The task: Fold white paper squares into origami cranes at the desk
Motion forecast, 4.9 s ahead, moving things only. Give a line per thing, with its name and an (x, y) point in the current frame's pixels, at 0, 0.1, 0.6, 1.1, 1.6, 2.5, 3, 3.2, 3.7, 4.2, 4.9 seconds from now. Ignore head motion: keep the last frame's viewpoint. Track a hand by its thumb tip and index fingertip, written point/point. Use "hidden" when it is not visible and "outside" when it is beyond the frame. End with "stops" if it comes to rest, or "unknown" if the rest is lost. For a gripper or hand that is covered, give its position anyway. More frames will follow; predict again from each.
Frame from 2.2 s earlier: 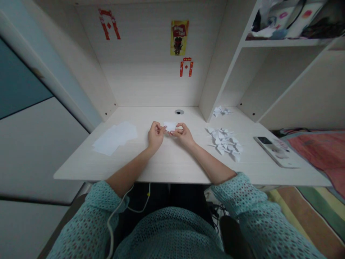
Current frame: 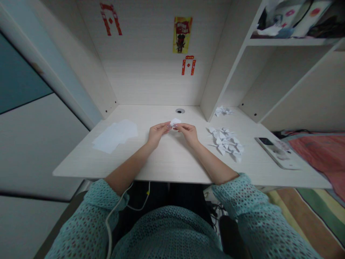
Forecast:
left hand: (169, 126)/(170, 123) (169, 126)/(170, 124) (169, 125)/(170, 123) (169, 125)/(168, 121) (170, 125)/(168, 119) (172, 127)/(173, 128) (170, 126)/(172, 128) (170, 125)/(173, 129) (173, 128)/(174, 129) stops
right hand: (176, 126)/(175, 126) (176, 127)/(174, 126) (176, 126)/(175, 126) (176, 126)/(175, 126) (176, 125)/(176, 126) (177, 125)/(187, 128) (176, 127)/(181, 127) (175, 128)/(178, 127) stops

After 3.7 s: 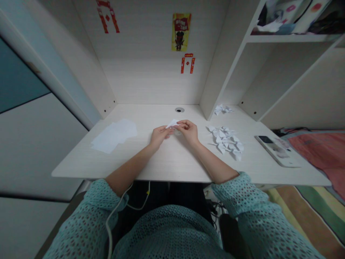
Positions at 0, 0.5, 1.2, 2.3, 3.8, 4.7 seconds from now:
partly folded white origami paper: (173, 124) (172, 124) (175, 124) (175, 124) (172, 132) (176, 130)
right hand: (175, 126)/(177, 124) (176, 126)/(177, 124) (178, 124)/(179, 123) (177, 125)/(175, 120) (173, 127)/(173, 132) (177, 124)/(174, 123)

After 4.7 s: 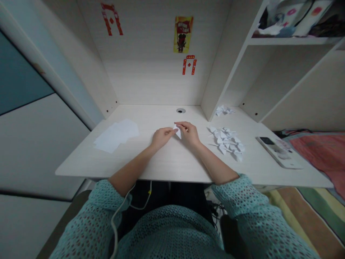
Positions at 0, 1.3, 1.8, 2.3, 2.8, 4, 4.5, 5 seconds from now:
partly folded white origami paper: (177, 131) (174, 126) (173, 127) (173, 128) (171, 127) (169, 125) (171, 129) (171, 129)
left hand: (176, 131)/(176, 134) (169, 125)/(169, 126) (170, 126)/(170, 128) (170, 126)/(169, 129) (167, 124)/(167, 127) (172, 128)/(171, 121) (174, 133)/(174, 129) (172, 134)/(172, 129)
right hand: (178, 125)/(175, 124) (179, 124)/(176, 126) (177, 126)/(176, 128) (175, 128)/(174, 129) (171, 132)/(175, 122) (174, 129)/(174, 129) (177, 129)/(175, 126) (179, 127)/(179, 126)

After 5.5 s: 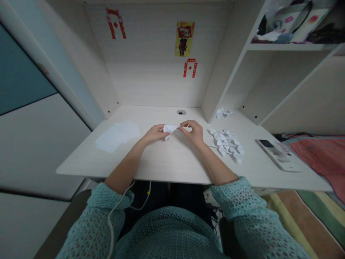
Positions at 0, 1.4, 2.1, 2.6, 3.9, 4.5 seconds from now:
left hand: (171, 134)/(171, 130) (170, 132)/(171, 125) (169, 128)/(168, 121) (172, 134)/(173, 127) (172, 132)/(175, 129) (174, 131)/(175, 129)
right hand: (179, 129)/(180, 125) (175, 132)/(173, 128) (174, 130)/(175, 121) (172, 133)/(174, 124) (175, 131)/(175, 123) (172, 134)/(170, 130)

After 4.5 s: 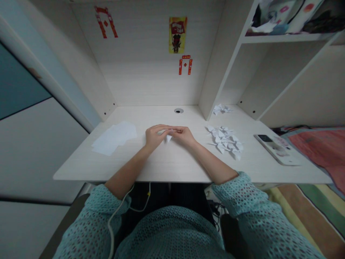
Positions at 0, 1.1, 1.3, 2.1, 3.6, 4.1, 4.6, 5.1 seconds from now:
partly folded white origami paper: (169, 136) (175, 126) (174, 127) (174, 128) (171, 128) (173, 129) (172, 130) (170, 129)
right hand: (169, 133)/(168, 129) (176, 128)/(174, 120) (175, 128)/(174, 121) (174, 127)/(173, 123) (174, 129)/(172, 126) (176, 125)/(174, 126) (174, 127)/(173, 125) (172, 130)/(173, 128)

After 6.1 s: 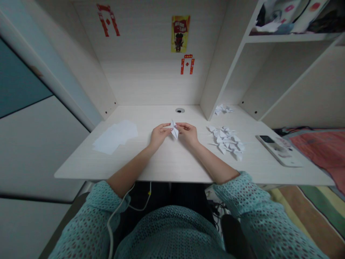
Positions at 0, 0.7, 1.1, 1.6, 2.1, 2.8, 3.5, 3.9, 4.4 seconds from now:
partly folded white origami paper: (174, 129) (172, 132) (170, 131) (168, 130) stops
left hand: (173, 129)/(171, 125) (171, 127)/(172, 130) (168, 125)/(171, 128) (167, 124)/(169, 125) (165, 124)/(167, 123) (157, 120)/(160, 122) (169, 125)/(168, 130) (163, 121)/(165, 125) (162, 121)/(164, 124)
right hand: (176, 126)/(176, 125) (173, 129)/(170, 126) (172, 129)/(172, 137) (169, 132)/(167, 138) (168, 135)/(168, 140) (167, 136)/(166, 141) (167, 134)/(167, 138) (167, 136)/(166, 140) (168, 135)/(166, 136)

